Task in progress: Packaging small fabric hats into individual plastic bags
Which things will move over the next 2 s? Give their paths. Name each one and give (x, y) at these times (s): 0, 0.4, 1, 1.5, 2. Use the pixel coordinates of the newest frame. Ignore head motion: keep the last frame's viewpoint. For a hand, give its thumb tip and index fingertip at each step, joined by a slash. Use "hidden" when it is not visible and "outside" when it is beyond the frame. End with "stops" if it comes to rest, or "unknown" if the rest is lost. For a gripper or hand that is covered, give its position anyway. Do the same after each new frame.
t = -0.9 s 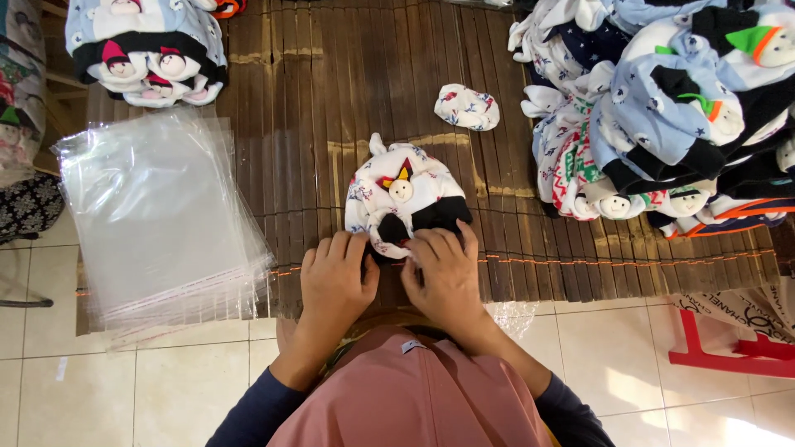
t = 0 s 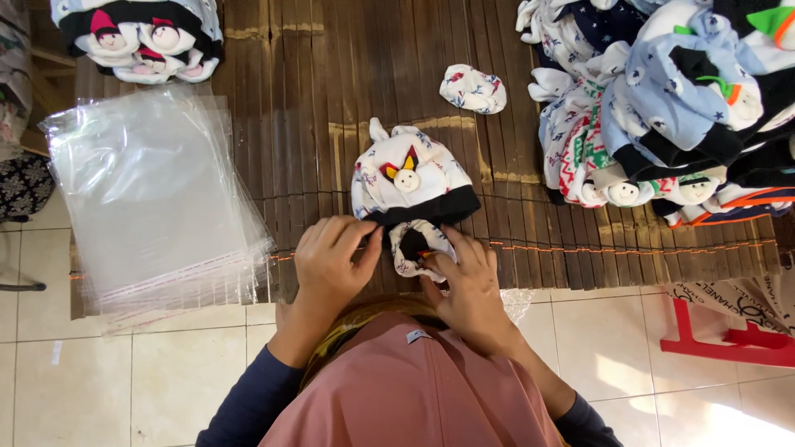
white patterned mitten with black cuff: (419, 246) (409, 246) (403, 245) (387, 249) hidden
left hand: (380, 228)/(373, 225) (374, 233)/(369, 231) (379, 236)/(370, 233) (372, 245)/(364, 240) (405, 231)/(400, 207)
right hand: (424, 273)/(432, 266) (421, 271)/(421, 265) (393, 234)/(400, 239) (394, 270)/(394, 244) (475, 119)/(482, 83)

